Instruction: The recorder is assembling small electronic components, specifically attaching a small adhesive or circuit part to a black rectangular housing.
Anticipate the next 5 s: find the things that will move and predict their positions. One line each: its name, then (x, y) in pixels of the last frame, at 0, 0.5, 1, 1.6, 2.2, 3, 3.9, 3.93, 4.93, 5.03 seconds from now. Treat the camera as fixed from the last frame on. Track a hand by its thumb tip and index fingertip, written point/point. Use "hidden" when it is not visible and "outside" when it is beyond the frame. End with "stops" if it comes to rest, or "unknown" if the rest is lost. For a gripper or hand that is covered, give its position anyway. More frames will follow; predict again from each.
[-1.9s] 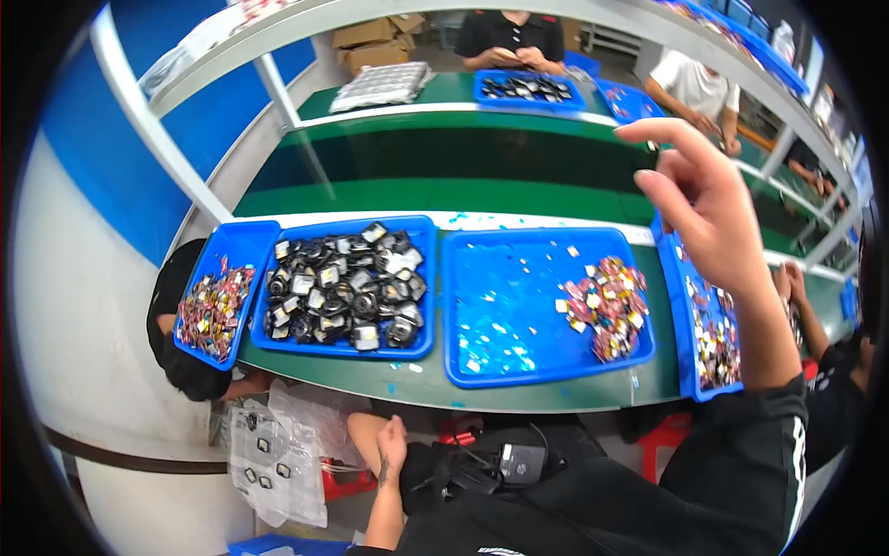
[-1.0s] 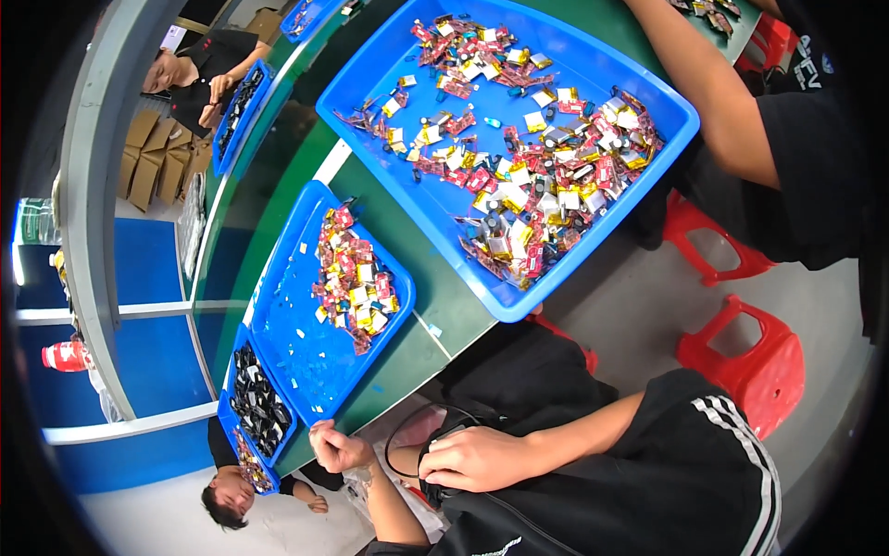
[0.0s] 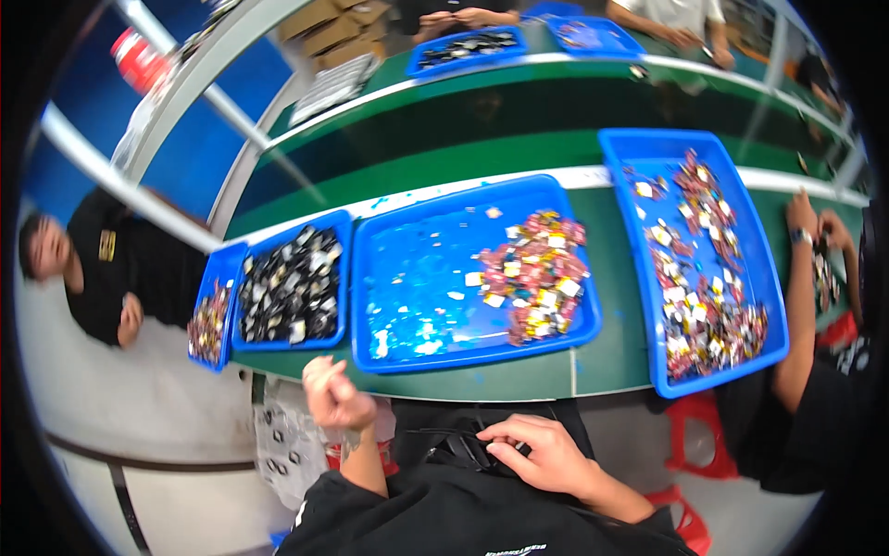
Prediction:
black rectangular watch housing: hidden hidden hidden (304, 301) (333, 299) (384, 296) (400, 285) (401, 282) (422, 271) (424, 272)
red circuit board with battery: hidden hidden hidden (538, 262) (466, 273) hidden (450, 263) (456, 261) (417, 294) (417, 298)
left hand: (336, 376)/(340, 366) (408, 338)/(403, 335) (349, 318)/(337, 302) (311, 298)/(308, 283) (444, 293)/(440, 265) (416, 309)/(412, 302) (413, 287)/(406, 257) (409, 285)/(404, 257) (414, 290)/(423, 262) (416, 290)/(427, 262)
right hand: (493, 446)/(487, 437) (511, 446)/(504, 438) (525, 433)/(518, 419) (538, 283)/(540, 273) (473, 263)/(476, 255) (421, 300)/(429, 299) (461, 253)/(455, 249) (463, 260)/(456, 256) (427, 290)/(424, 280) (428, 289)/(422, 279)

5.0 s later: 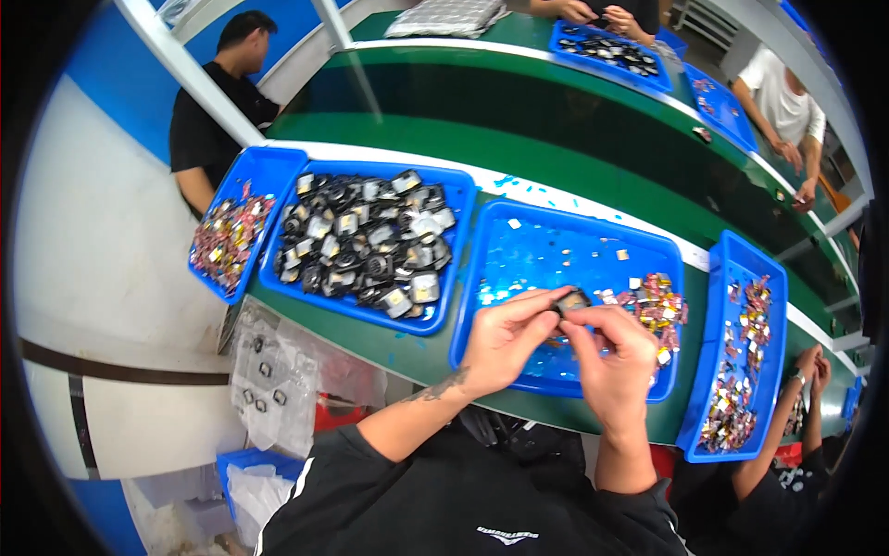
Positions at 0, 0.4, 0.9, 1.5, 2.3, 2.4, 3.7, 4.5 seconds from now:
black rectangular watch housing: (571, 303) (568, 297) (568, 301) (575, 308) (548, 321) (546, 325) (545, 324) (553, 252)
red circuit board with battery: (560, 331) (560, 323) (558, 327) (561, 335) (566, 344) (564, 347) (524, 337) (537, 269)
left hand: (553, 316)/(567, 288) (552, 318)/(563, 287) (553, 323)/(562, 290) (560, 314)/(571, 288) (515, 331)/(528, 316) (516, 335)/(528, 321) (542, 347)/(544, 298) (505, 315)/(498, 262)
right hand: (572, 324)/(575, 315) (571, 317)/(572, 307) (569, 318)/(573, 312) (583, 316)/(605, 299) (544, 331)/(545, 328) (541, 333)/(543, 332) (561, 340)/(579, 320) (569, 263)/(580, 229)

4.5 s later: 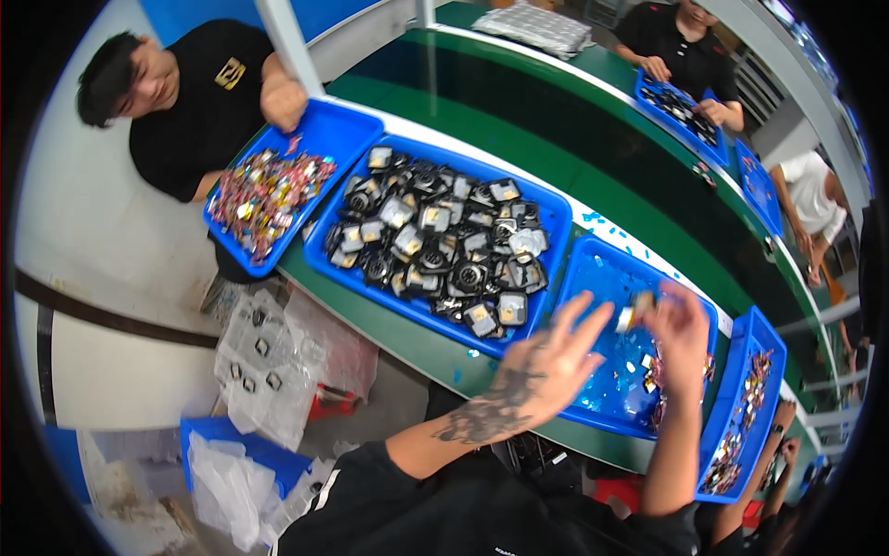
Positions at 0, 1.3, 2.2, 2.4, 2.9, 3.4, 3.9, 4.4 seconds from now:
black rectangular watch housing: (645, 304) (701, 260) stops
red circuit board with battery: (629, 317) (697, 253) stops
black rectangular watch housing: hidden (532, 232) (627, 400) (607, 414) (600, 401) (614, 394) (653, 371) (617, 384)
black rectangular bezel: hidden hidden (611, 364) (609, 377) (586, 345) (593, 396) (610, 364) (618, 370)
left hand: (586, 354)/(599, 303) (482, 296)/(476, 288) (613, 356)/(632, 343) (612, 369)/(625, 336) (587, 351)/(598, 335) (605, 379)/(615, 377) (602, 370)/(614, 336) (602, 385)/(625, 352)
right hand: (643, 313)/(657, 285) (536, 236)/(541, 228) (640, 383)/(627, 370) (617, 391)/(603, 385) (606, 388)/(604, 370) (628, 384)/(632, 376) (656, 376)/(659, 361) (621, 388)/(636, 371)

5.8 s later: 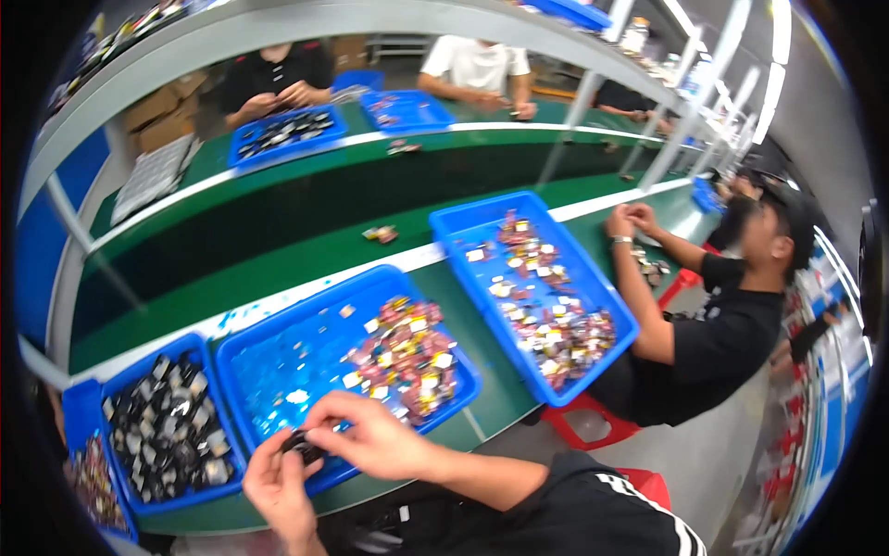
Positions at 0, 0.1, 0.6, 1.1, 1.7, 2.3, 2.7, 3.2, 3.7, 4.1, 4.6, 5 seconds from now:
black rectangular watch housing: (304, 448) (330, 428) (347, 433) (363, 450) (368, 464) (290, 430) (306, 426) (326, 421) (298, 413) (291, 422) (275, 418) (298, 402)
black rectangular bezel: (296, 441) (327, 422) (341, 425) (361, 454) (323, 442) (290, 430) (307, 427) (329, 423) (297, 410) (290, 420) (274, 416) (298, 402)
red circuit board with battery: hidden hidden hidden hidden hidden (401, 363) (374, 371) (348, 388) (348, 423) (341, 438) (316, 415) (362, 377)
left hand: (289, 448)/(283, 427) (329, 440)/(317, 416) (336, 443)/(342, 427) (336, 439)/(368, 444) (372, 489)/(345, 433) (294, 434)/(293, 419) (317, 421)/(311, 392) (338, 429)/(349, 413) (344, 434)/(336, 423) (341, 447)/(333, 435) (321, 427)/(313, 419) (311, 405)/(289, 378)
right hand: (315, 438)/(312, 425) (346, 431)/(342, 415) (358, 438)/(348, 411) (381, 472)/(357, 452) (380, 476)/(360, 457) (407, 366)/(406, 357) (383, 357)/(368, 342) (357, 388)/(344, 382) (354, 414)/(351, 410) (333, 424)/(341, 434) (346, 381)/(333, 363) (366, 363)/(360, 362)

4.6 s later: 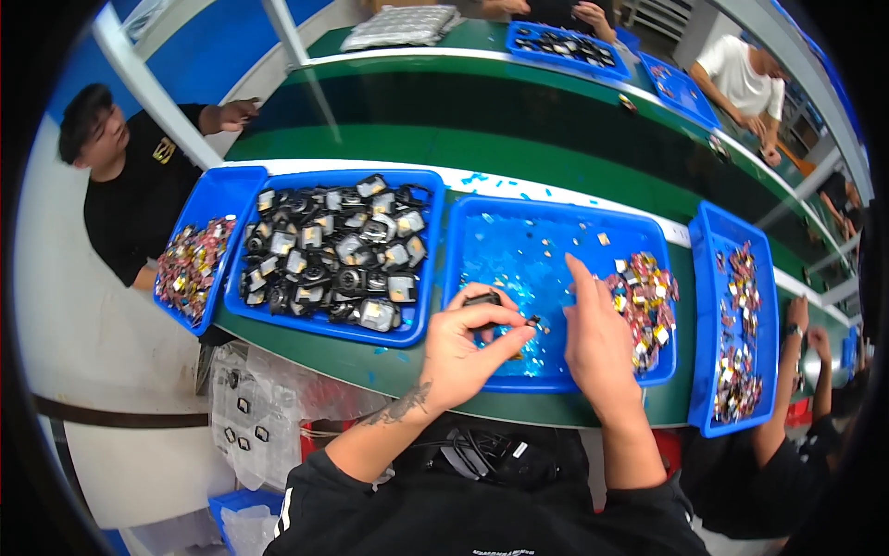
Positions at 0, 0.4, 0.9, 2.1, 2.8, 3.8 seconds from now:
black rectangular watch housing: (482, 306) (518, 302) (538, 303) (560, 326) (550, 333) (532, 320)
black rectangular bezel: (482, 303) (518, 302) (538, 303) (560, 322) (550, 330) (532, 319)
red circuit board with battery: (529, 324) (596, 313) (550, 326) (555, 354) (547, 362) (555, 351)
left hand: (526, 338)/(524, 327) (532, 312)/(524, 274) (525, 307)/(530, 285) (549, 348)/(561, 313) (538, 358)/(553, 323) (531, 352)/(548, 325)
right hand: (569, 307)/(569, 284) (610, 302)/(602, 298) (559, 329)/(555, 317) (569, 345)/(574, 340) (551, 348)/(562, 347) (568, 357)/(572, 340)

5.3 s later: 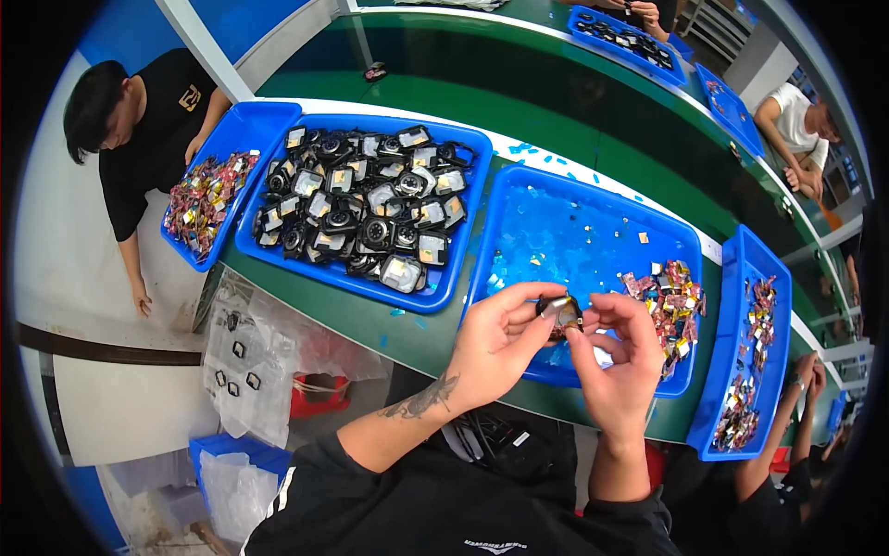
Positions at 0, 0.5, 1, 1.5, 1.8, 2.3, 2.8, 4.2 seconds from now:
black rectangular watch housing: (560, 314) (562, 314) (563, 307) (542, 299) (569, 233) (618, 145) (452, 10) (452, 10)
black rectangular bezel: (560, 314) (562, 314) (563, 307) (542, 299) (569, 233) (618, 145) (452, 10) (452, 10)
red circuit board with battery: (558, 331) (554, 328) (554, 322) (538, 318) (562, 253) (615, 148) (455, 23) (455, 23)
black rectangular housing frame: hidden hidden hidden hidden hidden hidden (420, 184) (555, 311)
left hand: (551, 318)/(561, 288) (545, 307)/(556, 285) (542, 307)/(554, 284) (535, 310)/(549, 273) (468, 298)/(481, 255) unknown
right hand: (572, 332)/(592, 298) (574, 323)/(590, 284) (567, 320)/(580, 290) (563, 314)/(575, 281) (589, 257)/(595, 228) (626, 162)/(632, 152) (439, 200)/(416, 173) (588, 349)/(599, 341)

